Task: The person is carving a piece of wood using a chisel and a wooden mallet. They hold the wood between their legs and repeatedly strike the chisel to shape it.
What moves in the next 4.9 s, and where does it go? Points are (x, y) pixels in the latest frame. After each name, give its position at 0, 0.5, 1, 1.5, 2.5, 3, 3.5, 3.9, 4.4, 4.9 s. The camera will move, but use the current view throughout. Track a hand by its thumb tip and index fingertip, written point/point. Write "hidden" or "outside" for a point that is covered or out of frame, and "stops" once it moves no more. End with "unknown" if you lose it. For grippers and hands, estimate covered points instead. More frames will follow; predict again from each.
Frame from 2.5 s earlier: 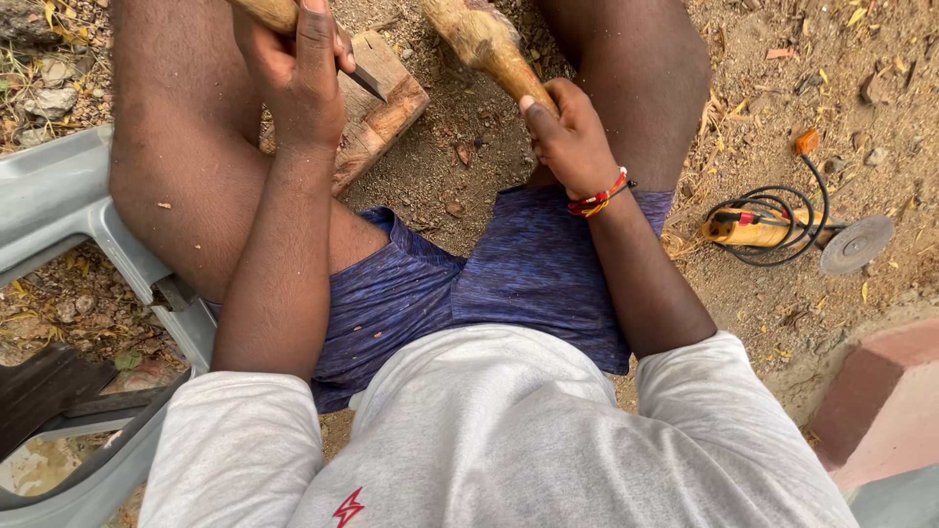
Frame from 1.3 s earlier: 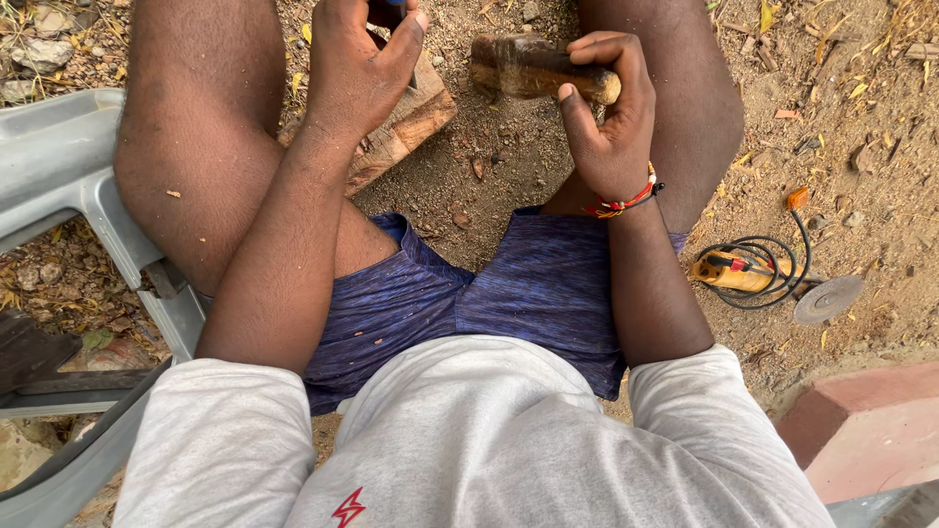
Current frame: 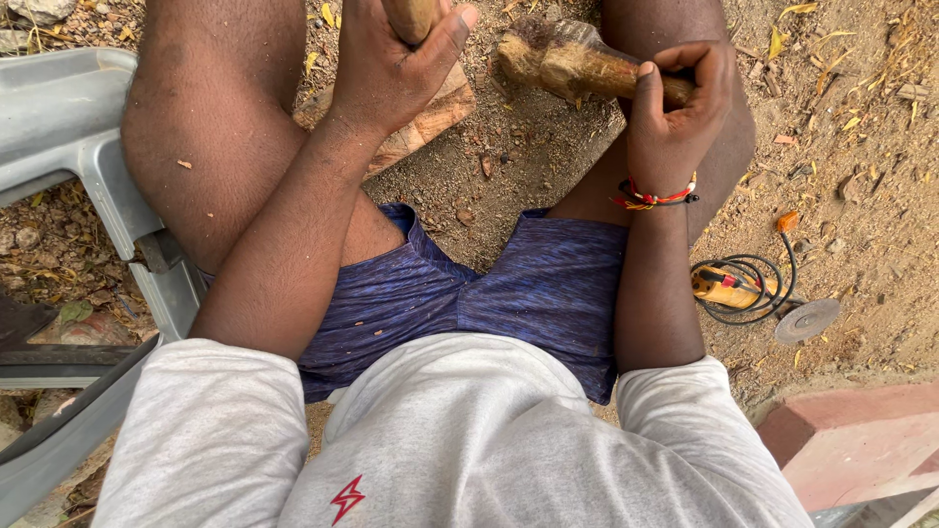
wooden-handled chisel with blue band: (412, 18) (404, 13) (408, 6) (407, 1) outside outside outside outside outside outside
rough wooden mallet: (584, 66) (590, 65) (593, 63) (575, 65) (555, 105) (563, 73) (561, 87) (648, 96) (691, 198) (705, 107)
left hand: (464, 16)/(412, 48) (451, 9)/(422, 45) (450, 5)/(440, 33) (465, 11)/(467, 20) outside outside outside outside outside outside
right hand: (654, 64)/(664, 75) (661, 54)/(671, 68) (663, 52)/(672, 71) (625, 75)/(639, 66) (548, 157)/(583, 111) (554, 105)/(593, 69) (545, 118)/(566, 79) (596, 190)/(701, 115) (624, 271)/(651, 236) (713, 226)/(654, 169)

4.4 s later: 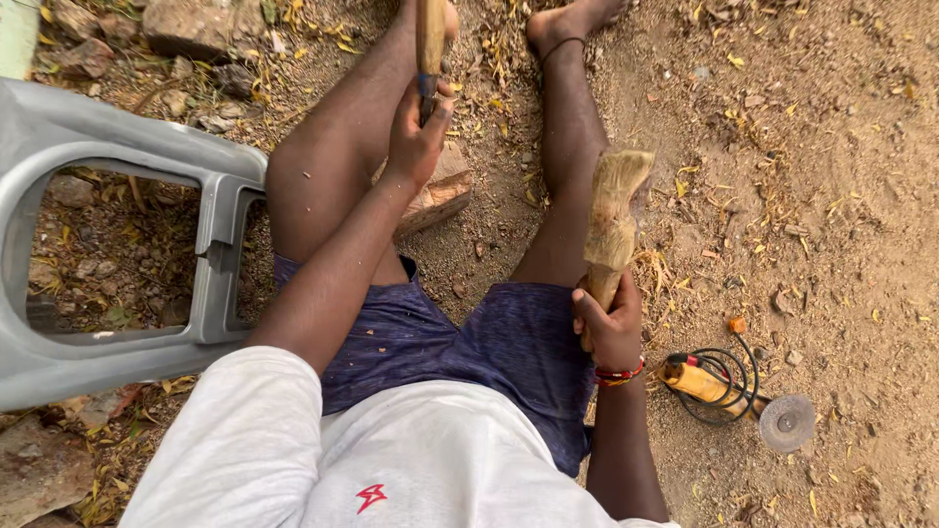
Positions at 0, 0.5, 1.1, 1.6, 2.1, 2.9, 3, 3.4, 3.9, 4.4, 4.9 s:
wooden-handled chisel with blue band: (428, 62) (419, 100) (399, 74) (411, 89) (406, 87) (411, 89) (411, 85) (413, 86) (419, 84) (415, 81) (424, 86)
rough wooden mallet: (610, 235) (609, 190) (635, 187) (662, 198) (645, 197) stops
left hand: (451, 104)/(448, 97) (442, 116)/(437, 115) (417, 81)/(418, 86) (429, 113)/(427, 110) (419, 118)/(424, 102) (423, 121)/(430, 105) (422, 120)/(430, 105) (436, 117)/(435, 107) (437, 114)/(436, 90) (432, 99)/(435, 88) (425, 120)/(445, 93)
right hand: (578, 289)/(592, 267) (627, 249)/(589, 231) (630, 240)/(604, 221) (661, 233)/(632, 215) (635, 212)/(612, 192) (645, 210)/(618, 201) stops

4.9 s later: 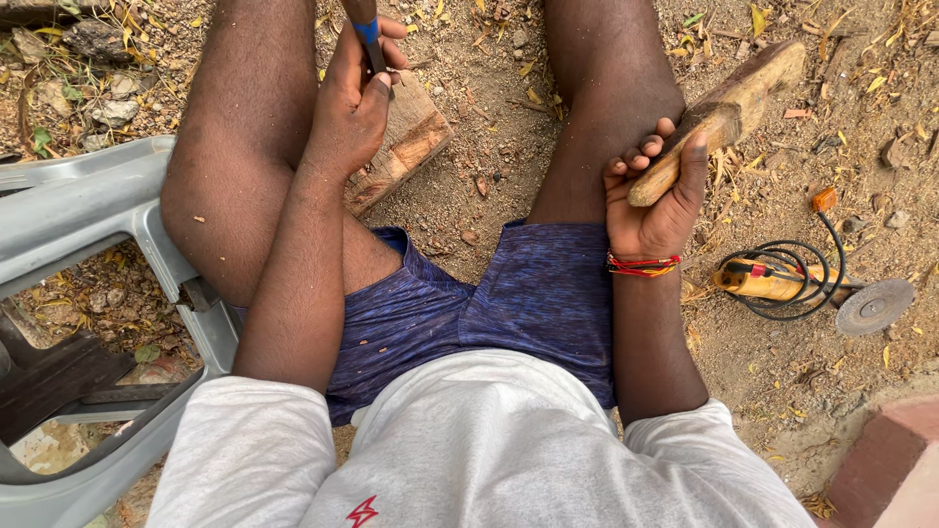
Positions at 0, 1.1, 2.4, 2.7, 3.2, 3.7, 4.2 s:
wooden-handled chisel with blue band: (365, 26) (333, 35) (360, 38) (358, 34) (367, 37) (369, 42) (371, 61)
left hand: (384, 73)/(397, 29) (394, 66)/(377, 52) (392, 66)/(392, 52) (398, 70)/(392, 54) (408, 72)/(401, 69) (411, 67)/(402, 74) (427, 76)/(406, 103)

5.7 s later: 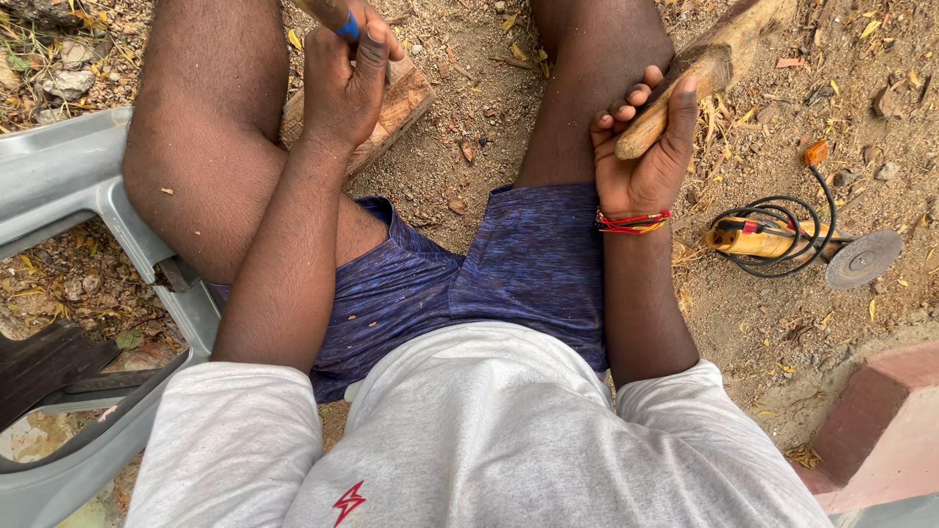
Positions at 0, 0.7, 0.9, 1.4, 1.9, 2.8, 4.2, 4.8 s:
wooden-handled chisel with blue band: (340, 21) (340, 19) (338, 18) (334, 18) (346, 17) (362, 19) (368, 23) (373, 25)
left hand: (377, 30)/(390, 59) (387, 23)/(390, 39) (386, 22)/(394, 37) (381, 24)/(376, 36) (398, 69)/(392, 53) (404, 33)/(393, 34) (396, 36)/(387, 31) (404, 37)/(396, 38)

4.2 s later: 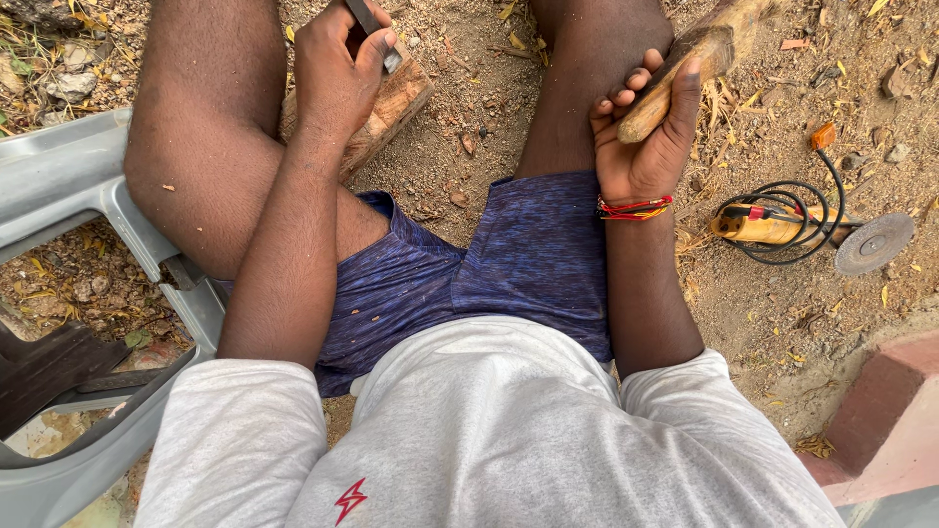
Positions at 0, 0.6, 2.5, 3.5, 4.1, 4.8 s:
wooden-handled chisel with blue band: (364, 18) (368, 19) (370, 24) (373, 32) (338, 51) outside
rough wooden mallet: (701, 57) (699, 58) (691, 65) (675, 73) (632, 140) (640, 133)
left hand: (393, 30)/(383, 26) (401, 31)/(392, 31) (400, 32)/(390, 32) (421, 71)/(420, 68) (408, 52)/(401, 56) outside/(300, 8)
right hand: (702, 72)/(655, 61) (702, 71)/(653, 60) (699, 75)/(650, 63) (688, 79)/(645, 65) (674, 113)/(635, 118) (677, 127)/(634, 118)

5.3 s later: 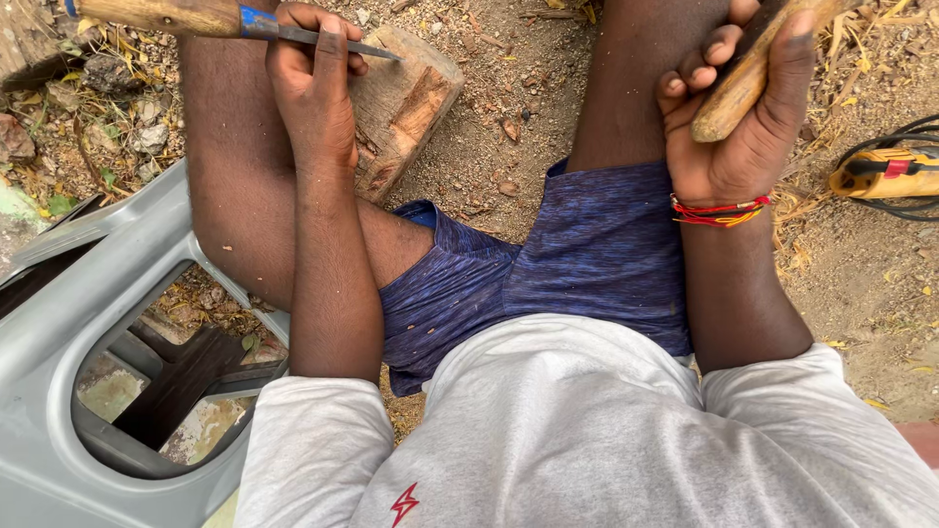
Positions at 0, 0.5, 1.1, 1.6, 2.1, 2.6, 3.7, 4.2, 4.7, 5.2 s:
wooden-handled chisel with blue band: (244, 22) (259, 16) (308, 11) (322, 15) (325, 14) (324, 14) (323, 4) (322, 1) outside (304, 24)
rough wooden mallet: (756, 63) (748, 70) (741, 74) (738, 73) (739, 72) (737, 71) (753, 59) stops
left hand: (333, 20)/(337, 30) (381, 34)/(367, 40) (407, 46)/(392, 44) (408, 50)/(399, 43) (405, 49)/(397, 41) (402, 49)/(400, 40) (404, 43)/(398, 36) (406, 44)/(400, 36) (402, 41)/(395, 34) (415, 45)/(402, 55)
right hand: (809, 45)/(741, 40) (805, 42)/(737, 40) (810, 38)/(742, 44) (806, 34)/(738, 43) (802, 39)/(738, 41) (804, 33)/(740, 42) (807, 30)/(741, 19) stops

